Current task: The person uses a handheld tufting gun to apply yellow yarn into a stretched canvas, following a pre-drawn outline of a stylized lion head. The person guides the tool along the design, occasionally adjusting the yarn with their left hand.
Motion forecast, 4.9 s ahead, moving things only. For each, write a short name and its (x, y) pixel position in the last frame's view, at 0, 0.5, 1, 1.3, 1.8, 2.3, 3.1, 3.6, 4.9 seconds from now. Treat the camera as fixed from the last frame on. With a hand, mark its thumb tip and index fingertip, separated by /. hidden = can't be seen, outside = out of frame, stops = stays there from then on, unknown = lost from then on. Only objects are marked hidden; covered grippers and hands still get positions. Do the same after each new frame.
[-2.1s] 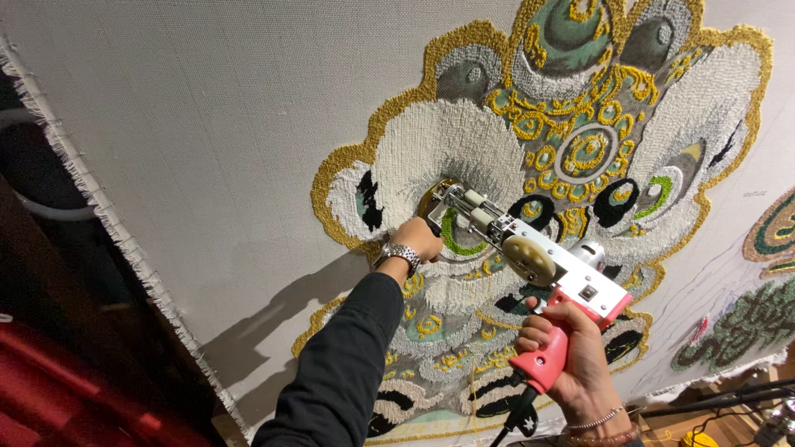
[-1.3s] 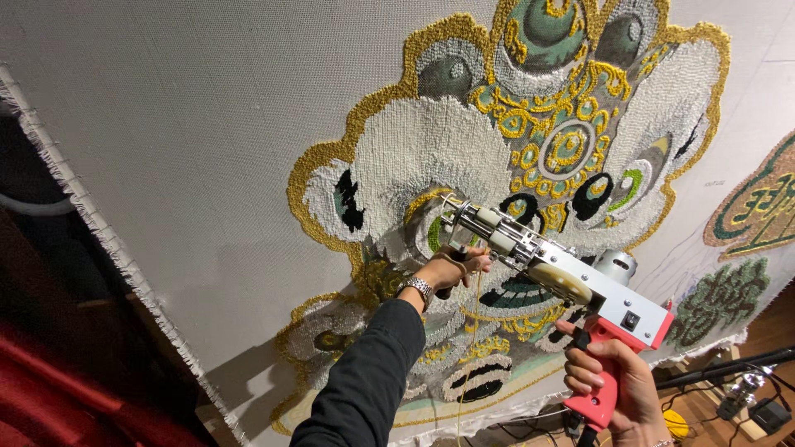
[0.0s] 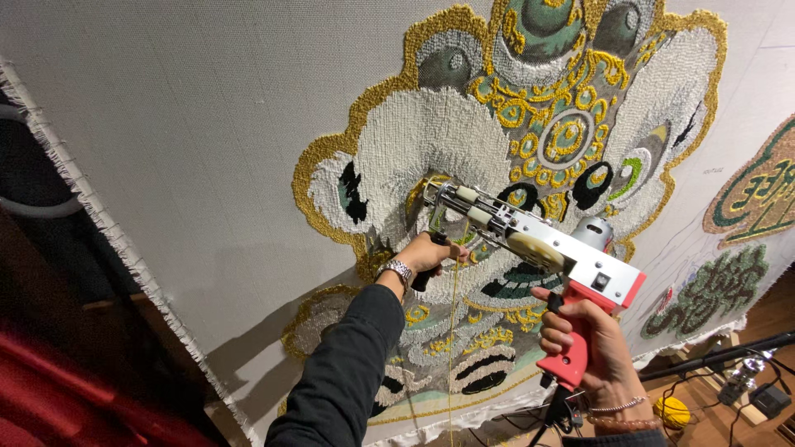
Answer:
tufting gun with red handle: (555, 252) (532, 240) (528, 239) (531, 240) (536, 248) (534, 250) (570, 267) (602, 274) (602, 243)
left hand: (466, 249)/(462, 257) (438, 233)/(417, 243) (425, 223)/(412, 229) (423, 223)/(411, 227) (423, 229)/(413, 224) (422, 229)/(411, 224) (466, 247)/(458, 256) (509, 258)/(510, 260) (505, 245)/(506, 252)
right hand: (564, 307)/(534, 292) (517, 286)/(495, 274) (518, 281)/(509, 278) (521, 283)/(513, 280) (534, 288)/(522, 284) (536, 287)/(520, 281) (587, 315)/(555, 300) (637, 341)/(596, 324) (622, 303)/(589, 284)

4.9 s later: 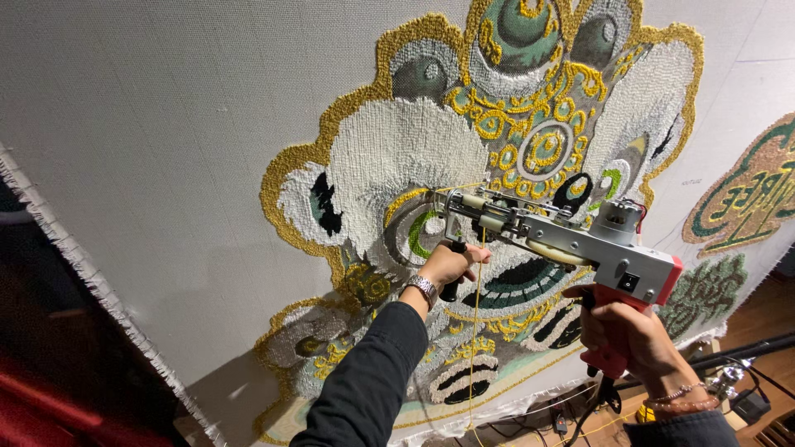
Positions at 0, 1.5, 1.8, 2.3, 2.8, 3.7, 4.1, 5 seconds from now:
tufting gun with red handle: (579, 250) (519, 235) (517, 236) (508, 242) (556, 232) (590, 244) (568, 234) (557, 219)
left hand: (485, 251)/(487, 258) (447, 222)/(441, 224) (445, 217)/(440, 219) (403, 244)/(428, 225) (465, 235)/(470, 238) (500, 240)/(486, 227) (484, 240)/(484, 241) (477, 241)/(473, 247)
right hand: (598, 310)/(567, 291) (564, 281)/(550, 247) (561, 284)/(547, 244) (556, 290)/(549, 254) (597, 278)/(597, 259) (617, 308)/(595, 277) (601, 296)/(584, 265) (593, 278)/(571, 249)

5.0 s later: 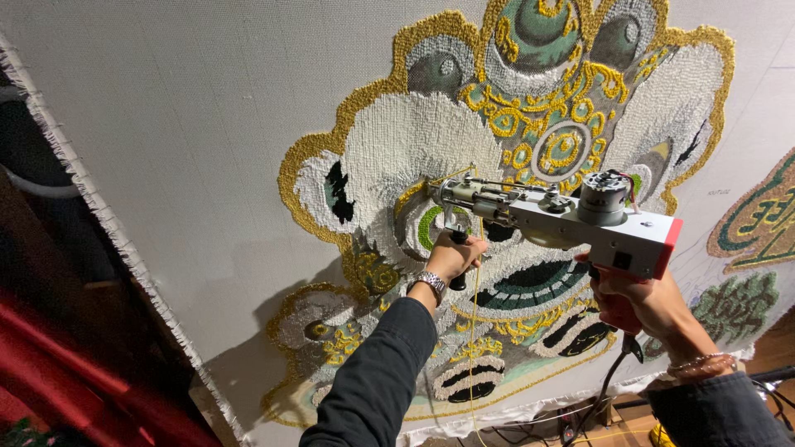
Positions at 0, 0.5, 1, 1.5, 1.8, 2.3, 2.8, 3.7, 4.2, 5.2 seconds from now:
tufting gun with red handle: (569, 226) (569, 221) (540, 212) (523, 219) (525, 222) (516, 232) (578, 236) (605, 249) (597, 275) (583, 260)
left hand: (486, 244)/(482, 250) (491, 236)/(488, 243) (468, 218)/(456, 234) (455, 215)/(448, 227) (452, 213)/(448, 219) (435, 208)/(440, 207) (485, 236)/(487, 250) (477, 239)/(465, 224) (424, 188)/(413, 182) (480, 249)/(470, 225)
right hand: (601, 288)/(581, 257) (596, 279)/(581, 252) (571, 261)/(570, 219) (569, 261)/(560, 229) (565, 266)/(564, 235) (560, 283)/(551, 227) (618, 289)/(623, 252) (620, 316)/(609, 275) (607, 348)/(591, 310) (604, 334)/(578, 299)

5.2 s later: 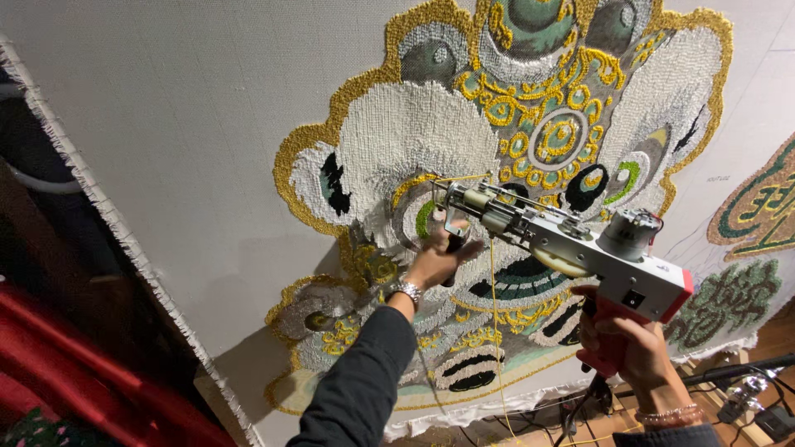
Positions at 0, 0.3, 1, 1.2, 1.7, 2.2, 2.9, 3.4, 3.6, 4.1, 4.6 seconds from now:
tufting gun with red handle: (581, 251) (576, 247) (565, 241) (561, 239) (547, 237) (536, 243) (545, 266) (559, 253) (556, 245) (579, 263) (572, 267)
left hand: (478, 241)/(468, 218) (482, 240)/(486, 243) (472, 244)/(477, 248) (470, 243)/(472, 249) (460, 243)/(459, 248) (451, 247)/(448, 251) (456, 260)/(452, 272) (462, 254)/(463, 253) (458, 247)/(467, 243) (423, 204)/(419, 205) (400, 179)/(399, 182)
right hand: (603, 324)/(577, 290) (601, 318)/(572, 284) (591, 307)/(566, 276) (586, 306)/(561, 274) (575, 305)/(555, 275) (562, 306)/(541, 276) (561, 311)/(559, 315) (564, 300)/(564, 307) (562, 292)/(566, 298) (592, 314)/(584, 310) (572, 316)/(568, 315)

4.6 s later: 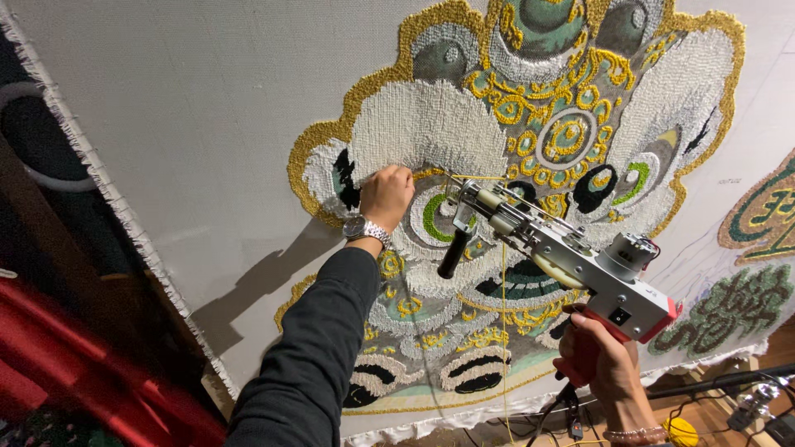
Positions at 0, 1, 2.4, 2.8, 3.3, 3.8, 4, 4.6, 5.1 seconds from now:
left hand: (409, 178)/(407, 181) (403, 179)/(398, 176) (405, 182)/(402, 179) (399, 168)/(397, 169) (407, 176)/(405, 176) (399, 194)/(398, 186) (399, 190)/(394, 187) (390, 182)/(387, 181) (398, 185)/(393, 185)
right hand: (578, 318)/(574, 317) (571, 308)/(570, 314) (579, 319)/(578, 326) (577, 317)/(575, 321) (577, 320)/(574, 325) (576, 322)/(572, 325) (575, 323)/(573, 327) (581, 323)/(576, 328) (581, 327)/(580, 332)

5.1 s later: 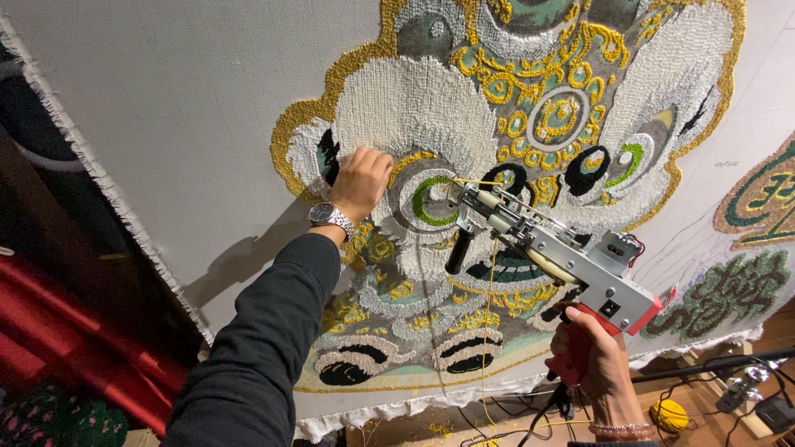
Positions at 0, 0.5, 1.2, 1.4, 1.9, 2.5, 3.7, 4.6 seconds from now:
tufting gun with red handle: (573, 263) (569, 259) (577, 269) (579, 268) (562, 267) (566, 282) (571, 224) (544, 208)
left hand: (391, 168)/(386, 167) (412, 197)/(409, 176) (405, 208)/(417, 167) (416, 205)/(418, 163) (474, 262)/(463, 239) (466, 285)/(463, 287) (479, 215)/(475, 236) (464, 206)/(462, 219)
right hand: (572, 312)/(572, 317) (571, 306)/(570, 313) (580, 319)/(579, 324) (583, 318)/(578, 323) (574, 316)/(572, 328) (605, 313)/(570, 324) (587, 269)/(591, 269) (549, 251)/(564, 230)

